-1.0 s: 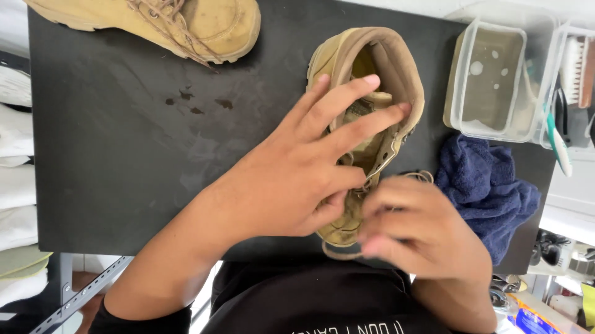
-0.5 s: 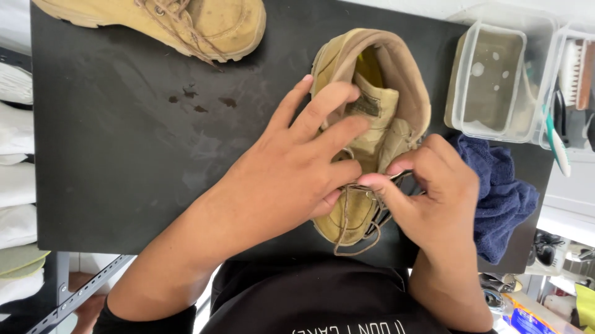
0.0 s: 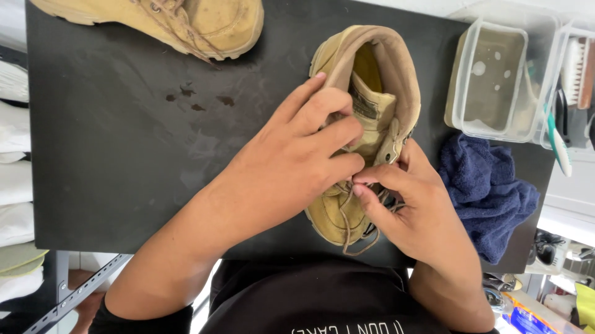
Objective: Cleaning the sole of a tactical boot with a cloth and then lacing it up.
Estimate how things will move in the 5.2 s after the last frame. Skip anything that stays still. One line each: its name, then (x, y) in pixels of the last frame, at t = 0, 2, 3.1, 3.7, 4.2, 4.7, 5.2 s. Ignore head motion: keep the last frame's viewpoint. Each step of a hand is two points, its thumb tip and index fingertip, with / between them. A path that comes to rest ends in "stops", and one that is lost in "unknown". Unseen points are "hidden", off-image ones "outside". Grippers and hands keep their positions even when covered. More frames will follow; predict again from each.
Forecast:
tan tactical boot: (364, 135) (373, 130) (377, 124) (376, 127) (372, 128) stops
brown shoelace: (353, 206) (415, 196) (409, 187) (413, 189) (388, 197) stops
left hand: (344, 147)/(343, 166) (353, 182)/(343, 169) (384, 189)/(374, 202) (396, 178)/(380, 161) (375, 173)/(356, 174) (373, 162)/(355, 174) (375, 159)/(360, 174)
right hand: (359, 189)/(355, 183) (577, 259)/(593, 256) (433, 204)/(428, 231) (443, 151)/(445, 177) (393, 179)/(396, 179) (397, 178)/(388, 173) (401, 177)/(390, 178)

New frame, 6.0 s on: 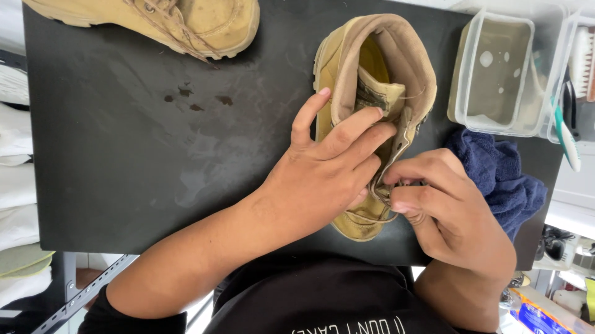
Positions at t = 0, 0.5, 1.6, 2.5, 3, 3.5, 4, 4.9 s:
brown shoelace: (385, 197) (388, 193) (390, 192) (388, 189) (399, 188) (415, 187) (387, 177) (386, 193)
left hand: (367, 159)/(355, 167) (363, 158)/(357, 168) (366, 158)/(359, 167) (369, 157)/(361, 165) (371, 154)/(360, 166) (370, 153)/(358, 168) (387, 180)/(362, 174) (372, 203)/(354, 202)
right hand: (406, 199)/(395, 205) (396, 183)/(407, 193) (402, 184)/(406, 199) (402, 182)/(409, 187) (420, 169)/(432, 153) outside/(591, 218) (374, 198)/(399, 168) (376, 192)/(375, 171)

